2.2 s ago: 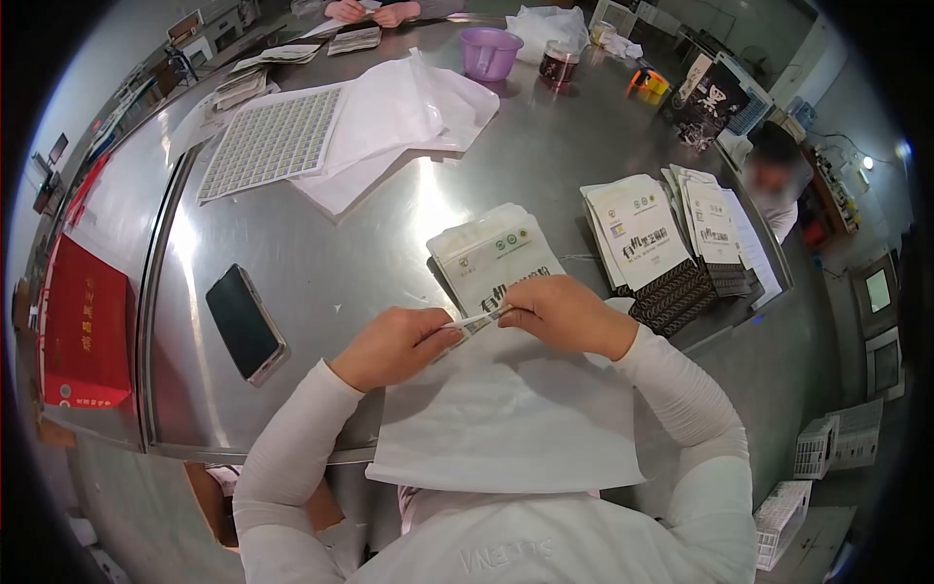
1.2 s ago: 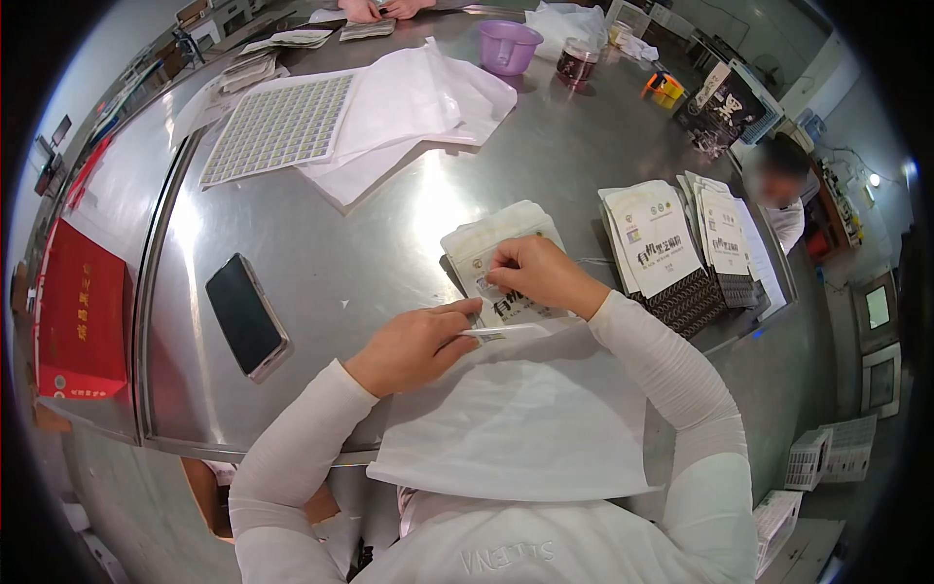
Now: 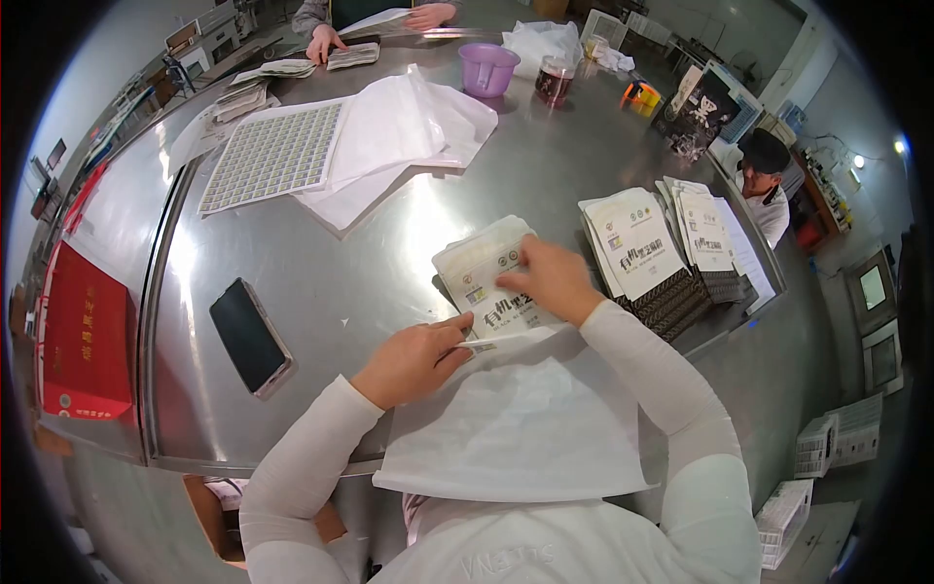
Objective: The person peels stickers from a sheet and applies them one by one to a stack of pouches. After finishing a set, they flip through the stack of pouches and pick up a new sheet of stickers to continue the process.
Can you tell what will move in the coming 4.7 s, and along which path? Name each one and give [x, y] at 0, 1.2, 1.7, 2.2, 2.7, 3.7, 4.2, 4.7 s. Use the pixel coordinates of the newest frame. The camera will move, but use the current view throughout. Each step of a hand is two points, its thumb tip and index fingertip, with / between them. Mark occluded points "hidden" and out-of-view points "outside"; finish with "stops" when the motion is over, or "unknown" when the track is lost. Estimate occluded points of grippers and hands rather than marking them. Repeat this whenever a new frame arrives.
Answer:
white sticker backing sheet: [514, 419] [558, 419] [549, 424] [518, 432] [514, 433] [526, 434] stops
white and black pouch: [501, 295] [647, 262] stops
small yellow and purple sticker: [476, 296] [620, 244] stops
right hand: [502, 282]/[525, 265] [496, 369]/[496, 332] [486, 370]/[496, 350] stops

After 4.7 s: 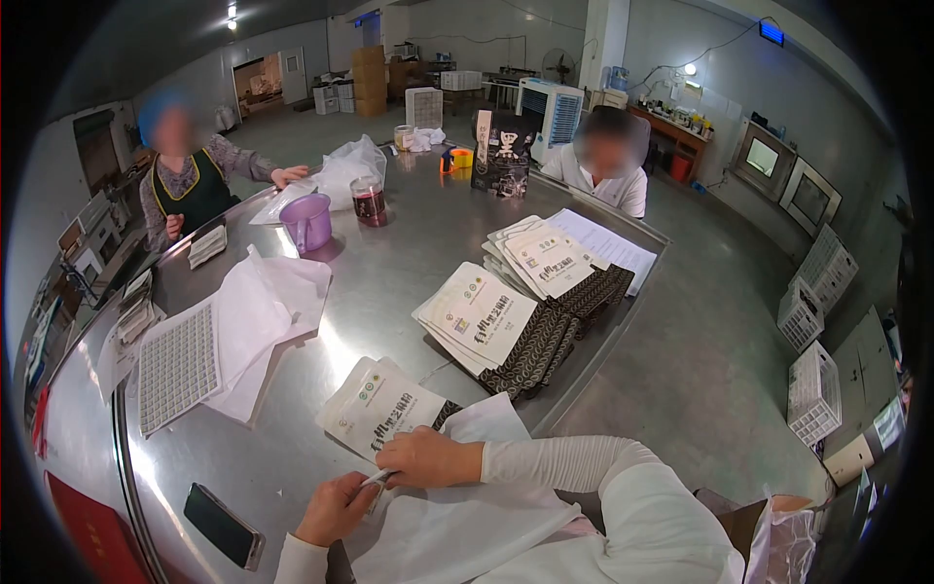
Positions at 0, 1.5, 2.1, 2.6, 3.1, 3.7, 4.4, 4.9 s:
white sticker backing sheet: [460, 520] [427, 522] [419, 517] [418, 519] [422, 518] [430, 514] [434, 511] [423, 523]
white and black pouch: [388, 419] [388, 419] [388, 419] [388, 419] [388, 419] [394, 414] [444, 345] [478, 332]
small yellow and purple sticker: hidden [384, 462] [370, 427] [360, 422] [358, 424] [366, 421] [409, 357] [447, 334]
right hand: [392, 486]/[393, 469] [390, 468]/[387, 453] [370, 430]/[378, 423] [358, 420]/[368, 418] [356, 424]/[366, 419] [382, 389]/[392, 356] [438, 298]/[436, 297] [387, 483]/[378, 462]

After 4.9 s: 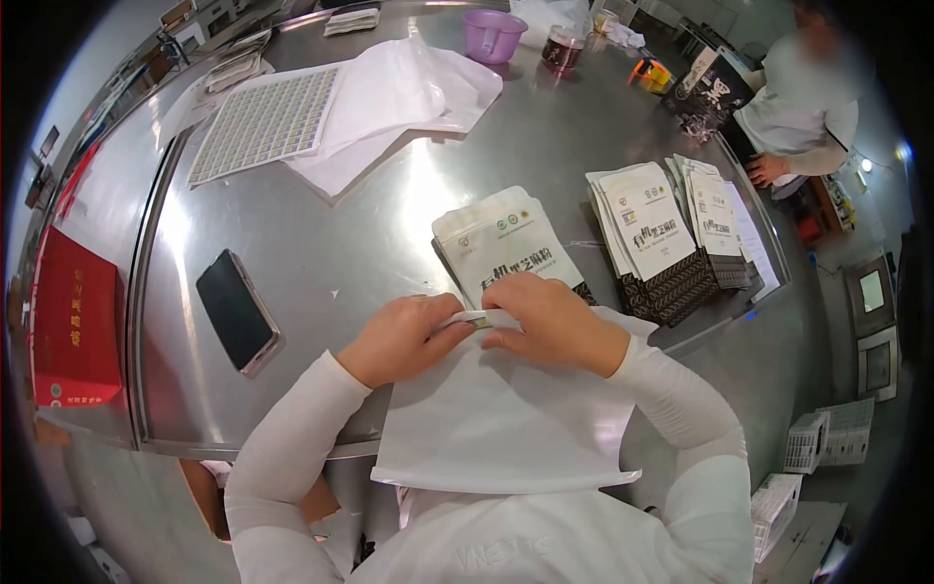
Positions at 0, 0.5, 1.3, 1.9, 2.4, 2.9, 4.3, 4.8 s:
white and black pouch: [512, 263] [512, 263] [512, 263] [512, 263] [502, 265] [506, 263] [664, 237] [664, 237]
small yellow and purple sticker: [483, 321] [488, 303] [498, 269] [471, 257] [472, 261] [473, 261] [635, 220] [635, 220]
left hand: [466, 333]/[455, 324] [460, 318]/[454, 317] [464, 321]/[455, 317] [465, 328]/[456, 324] [463, 329]/[455, 324] [465, 328]/[452, 328] [459, 309]/[456, 308] [450, 298]/[447, 306]
right hand: [490, 342]/[494, 312] [495, 309]/[501, 292] [501, 271]/[508, 262] [472, 259]/[482, 256] [488, 250]/[509, 224] [521, 239]/[549, 205] [482, 319]/[490, 300] [485, 312]/[483, 291]

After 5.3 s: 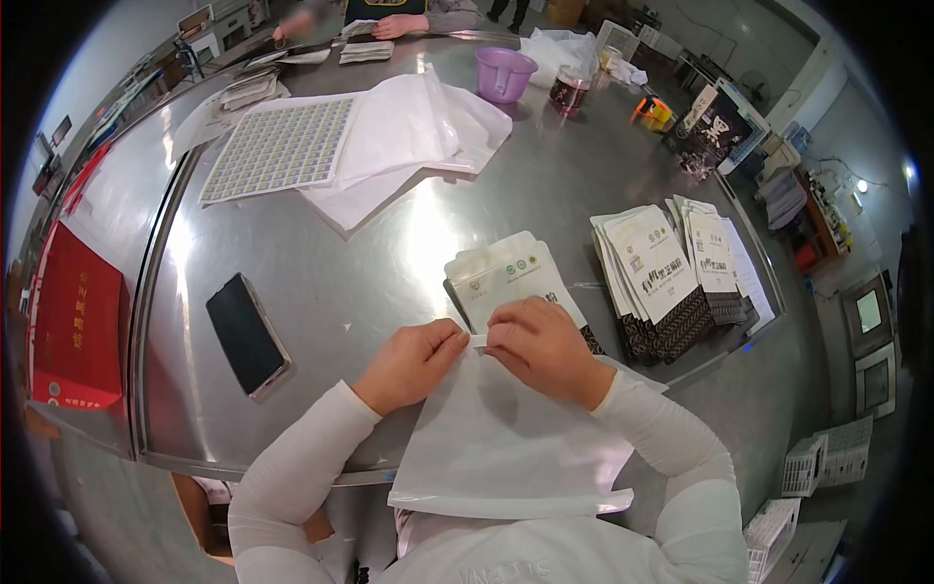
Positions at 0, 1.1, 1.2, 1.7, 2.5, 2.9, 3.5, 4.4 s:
white sticker backing sheet: [514, 437] [511, 436] [517, 442] [527, 465] [598, 453] [626, 442] [593, 268] [165, 134]
white and black pouch: [517, 293] [517, 293] [512, 305] [513, 311] [556, 309] [658, 276] stops
small yellow and purple sticker: [482, 349] [477, 306] [476, 303] [482, 303] [503, 297] [629, 242] stops
left hand: [462, 341]/[454, 351] [471, 359]/[460, 362] [472, 358]/[464, 358] [470, 357]/[471, 344] [476, 360]/[471, 362] [471, 352]/[467, 354] [387, 277]/[409, 271] [154, 212]/[159, 213]
right hand: [494, 349]/[499, 337] [478, 306]/[495, 300] [481, 302]/[500, 291] [511, 291]/[540, 262] [596, 267]/[596, 280] [657, 250]/[669, 227] [684, 278]/[677, 258] [596, 262]/[584, 261]

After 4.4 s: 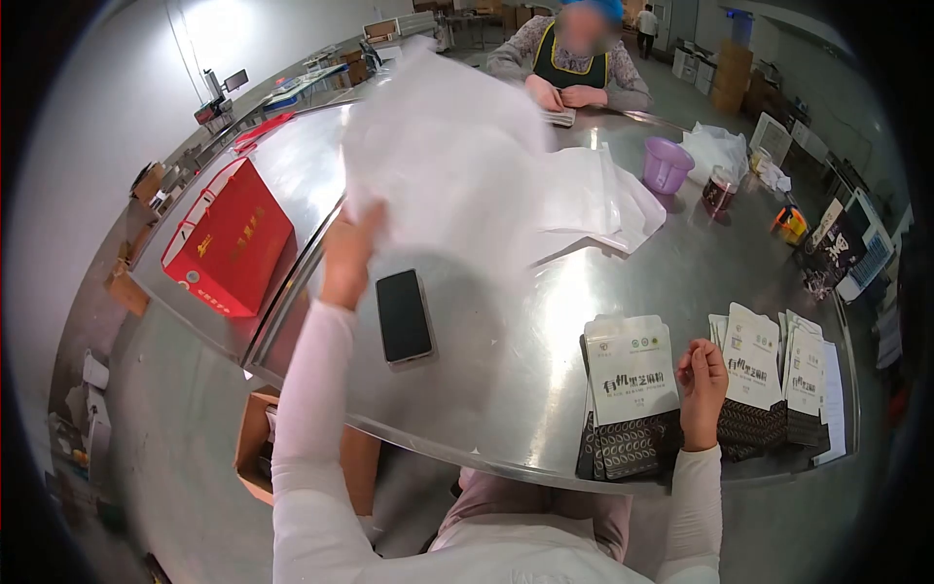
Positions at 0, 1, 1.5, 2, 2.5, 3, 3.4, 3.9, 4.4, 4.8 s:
white sticker backing sheet: [445, 161] [447, 204] [409, 141] [288, 114] [315, 180] stops
left hand: [378, 196]/[378, 198] [487, 254]/[454, 235] [382, 163]/[378, 169] [320, 155]/[293, 169] [598, 402]/[593, 360] [599, 417]/[600, 367] [605, 420]/[607, 371] [596, 355]/[591, 321] [513, 226]/[500, 207] [502, 218]/[498, 216]
right hand: [699, 348]/[690, 345] [668, 356]/[664, 357] [663, 358]/[660, 360] [676, 353]/[690, 340] [664, 372]/[668, 358] [711, 399]/[735, 361] [669, 411]/[693, 365] [646, 364]/[665, 332] [660, 356]/[674, 340] [657, 354]/[669, 341]

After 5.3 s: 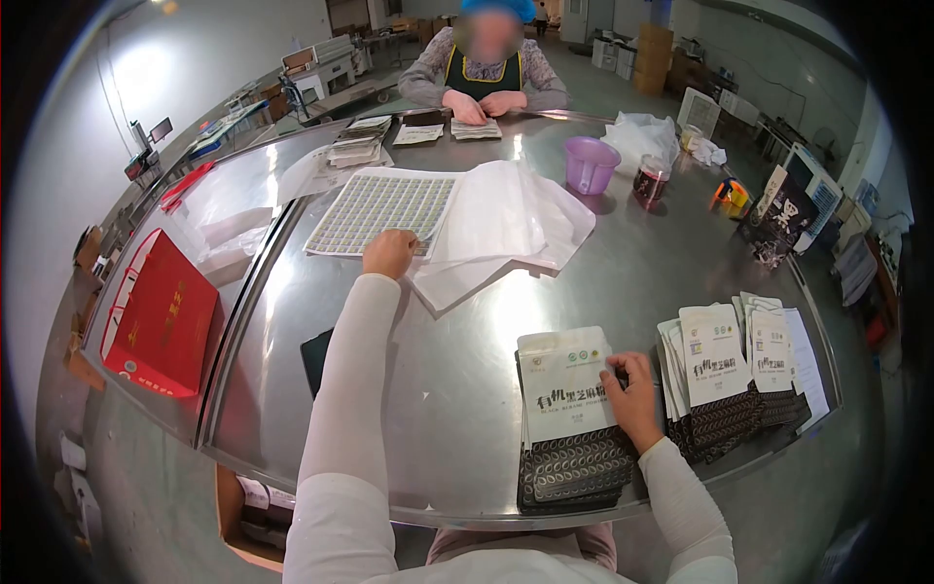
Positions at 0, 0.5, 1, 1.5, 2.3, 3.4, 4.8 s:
full sheet of stickers: [382, 213] [425, 198] [551, 408] [535, 395] [539, 365] [551, 407] [548, 490]
left hand: [416, 243]/[412, 244] [427, 226]/[424, 221] [464, 503]/[483, 501] [427, 391]/[423, 376] [441, 289]/[450, 296] [595, 387]/[566, 394] [417, 453]/[417, 428]
right hand: [603, 375]/[611, 364] [605, 373]/[612, 362] [651, 351]/[627, 349] [618, 373]/[609, 363] [638, 387]/[630, 367] [741, 441]/[776, 379] [692, 405]/[694, 378]

